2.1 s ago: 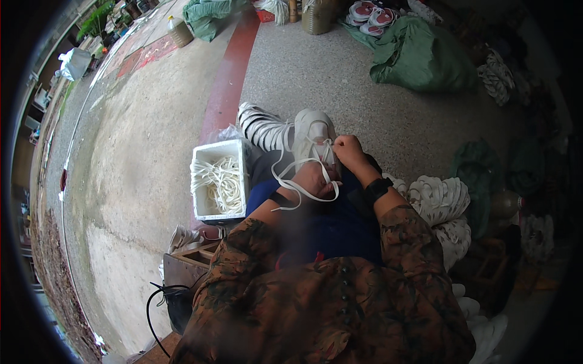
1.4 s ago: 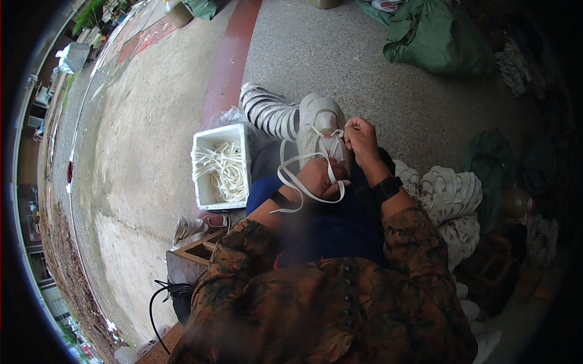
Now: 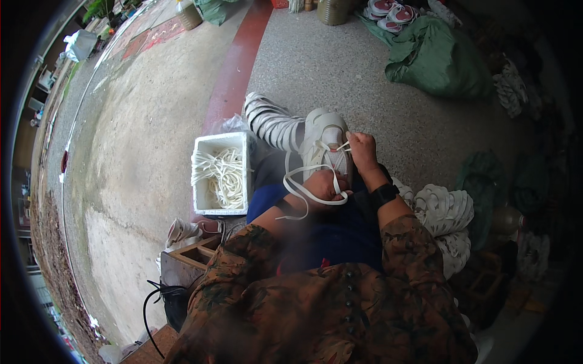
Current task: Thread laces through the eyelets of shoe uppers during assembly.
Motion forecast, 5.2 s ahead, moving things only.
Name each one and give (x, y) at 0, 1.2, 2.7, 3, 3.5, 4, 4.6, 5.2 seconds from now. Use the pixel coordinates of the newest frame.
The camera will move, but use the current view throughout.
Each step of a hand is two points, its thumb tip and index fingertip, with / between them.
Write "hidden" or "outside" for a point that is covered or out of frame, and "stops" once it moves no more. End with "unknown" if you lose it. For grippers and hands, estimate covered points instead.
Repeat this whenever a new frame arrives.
white and pink shoe upper: (327, 146) (326, 143) (325, 150) (322, 158) (326, 157) (324, 158) (326, 160) (332, 163)
white flat shoelace: (319, 167) (320, 166) (321, 169) (324, 184) (326, 186) (327, 188) (327, 189) (325, 168)
left hand: (347, 195)/(345, 190) (347, 195)/(346, 190) (354, 202)/(341, 206) (362, 242)/(345, 236) (355, 240)/(350, 231) (359, 249)/(356, 238) (362, 251)/(358, 238) (200, 168)/(216, 188)
right hand: (343, 135)/(350, 144) (351, 139)/(349, 138) (323, 137)/(323, 140) (321, 131)/(322, 142) (338, 149)/(338, 146) (337, 165)/(335, 156) (346, 179)/(346, 175) (389, 169)/(387, 177)

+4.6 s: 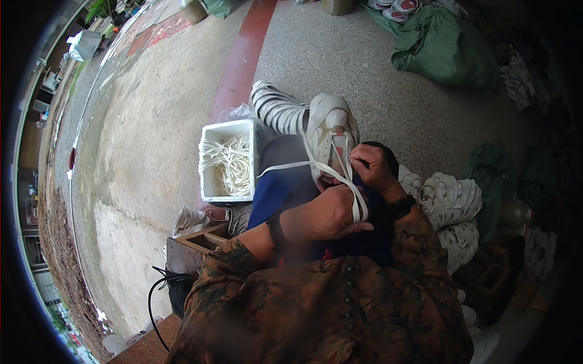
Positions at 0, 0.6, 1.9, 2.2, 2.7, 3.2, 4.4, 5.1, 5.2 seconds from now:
white and pink shoe upper: (331, 140) (337, 143) (334, 140) (331, 139) (343, 138) (338, 133) (330, 139) stops
white flat shoelace: (332, 169) (329, 148) (342, 142) (340, 139) (355, 133) hidden (325, 135) (327, 134) (322, 133)
left hand: (367, 231)/(363, 218) (205, 148)/(221, 168) (331, 142)/(325, 137) (330, 141)/(326, 137) (346, 132)/(340, 125) (344, 126)/(345, 117) (308, 142)/(307, 141) (205, 148)/(206, 148) (189, 158)/(190, 158)
right hand: (352, 161)/(351, 157) (395, 151)/(393, 159) (344, 149)/(352, 142) (344, 145)/(351, 140) (351, 147)/(357, 140) (345, 140)/(348, 130) (350, 142)/(344, 135) (390, 142)/(394, 145) (411, 142)/(413, 146)

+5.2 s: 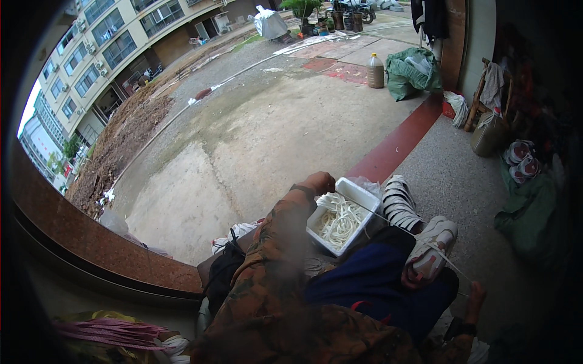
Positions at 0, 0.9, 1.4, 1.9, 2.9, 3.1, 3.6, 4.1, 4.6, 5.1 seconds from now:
white flat shoelace: (429, 244) (427, 246) (438, 251) (442, 255) (435, 244) (442, 253) (440, 248) stops
left hand: (334, 190)/(333, 192) (310, 200)/(304, 198) (423, 260)/(418, 261) (434, 243)/(430, 243) (427, 238)/(428, 238) (429, 243)/(426, 243) (431, 243)/(426, 242) (431, 243)/(427, 243) (430, 243)/(426, 243) (432, 246)/(428, 247)
right hand: (474, 287)/(473, 291) (467, 344)/(468, 344) (443, 293)/(445, 294) (448, 273)/(452, 271) (443, 255)/(444, 259) (446, 261)/(446, 261) (448, 258)/(450, 250) (447, 260)/(450, 255) (445, 259)/(448, 257) (445, 259)/(448, 260)

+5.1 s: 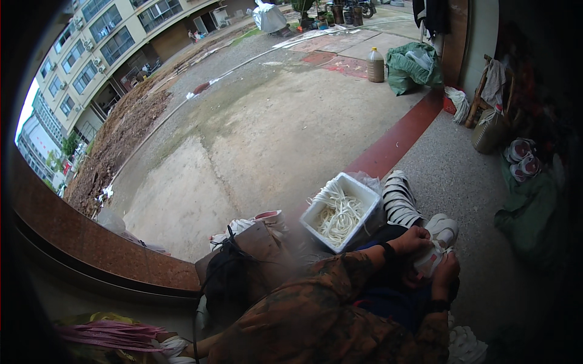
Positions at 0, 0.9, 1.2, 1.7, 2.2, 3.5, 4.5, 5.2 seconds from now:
left hand: (431, 244)/(427, 245) (437, 262)/(439, 261) (438, 262)/(439, 258) (429, 263)/(429, 260) (422, 246)/(419, 251) (434, 250)/(431, 246) (426, 244)/(426, 243) (423, 243)/(422, 233)
right hand: (444, 258)/(447, 259) (445, 258)/(444, 261) (445, 257)/(442, 260) (445, 259)/(446, 262) (428, 255)/(430, 254) (435, 249)/(435, 249) (432, 248)/(431, 248) (487, 282)/(483, 289)

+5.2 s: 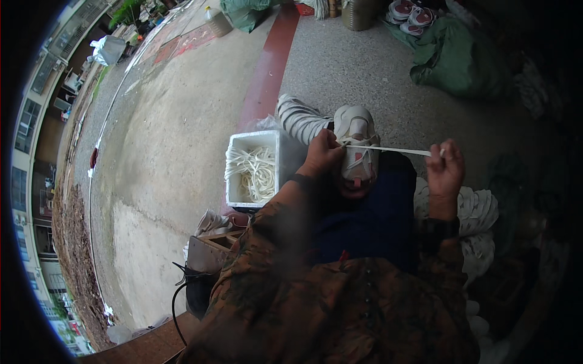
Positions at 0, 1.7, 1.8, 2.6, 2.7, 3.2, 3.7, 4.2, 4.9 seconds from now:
white and pink shoe upper: (357, 148) (365, 155) (365, 154) (367, 154) (364, 155) (363, 154) (360, 148) stops
white flat shoelace: (364, 147) (389, 167) (389, 167) (386, 163) (376, 160) (365, 152) (365, 149) (364, 153) (359, 152)
left hand: (344, 149)/(337, 140) (366, 155)/(356, 152) (365, 155)/(356, 152) (367, 151)/(362, 152) (348, 142)/(343, 148) (239, 163)/(232, 166) (354, 152)/(347, 150) (353, 147)/(348, 147) (304, 144)/(303, 145)
right hand: (442, 150)/(442, 158) (480, 203)/(476, 202) (478, 204)/(475, 203) (461, 194)/(463, 195) (463, 196)/(463, 198) (450, 208)/(454, 207) (372, 147)/(375, 145) (370, 145)/(368, 149) (418, 169)/(421, 165)

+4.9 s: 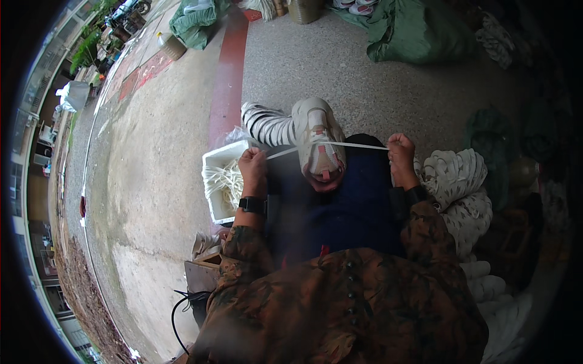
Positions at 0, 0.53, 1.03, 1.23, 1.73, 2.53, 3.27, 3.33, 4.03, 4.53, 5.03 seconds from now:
white and pink shoe upper: (319, 143) (321, 142) (319, 142) (318, 142) (321, 142) (323, 144) (321, 142) (319, 142) (320, 141) (316, 133) (321, 131)
white flat shoelace: (321, 142) (323, 140) (320, 138) (319, 138) (323, 141) (325, 141) (324, 139) (321, 138) (320, 137) (310, 138) (315, 136)
left hand: (265, 149)/(264, 150) (306, 158)/(304, 158) (308, 142)/(302, 142) (307, 143)/(301, 142) (296, 156)/(291, 157) (206, 222)/(205, 223) (302, 172)/(301, 172) (306, 168)/(305, 167) (302, 150)/(301, 151) (327, 150)/(325, 150) (338, 153)/(334, 153)
right hand: (385, 143)/(388, 139) (335, 151)/(335, 142) (330, 142)/(335, 149) (330, 146)/(330, 147) (351, 150)/(347, 146) (454, 193)/(456, 196) (351, 156)/(356, 155) (344, 145)/(349, 144) (337, 135)/(339, 138) (333, 149)/(335, 144) (338, 142)/(338, 142)

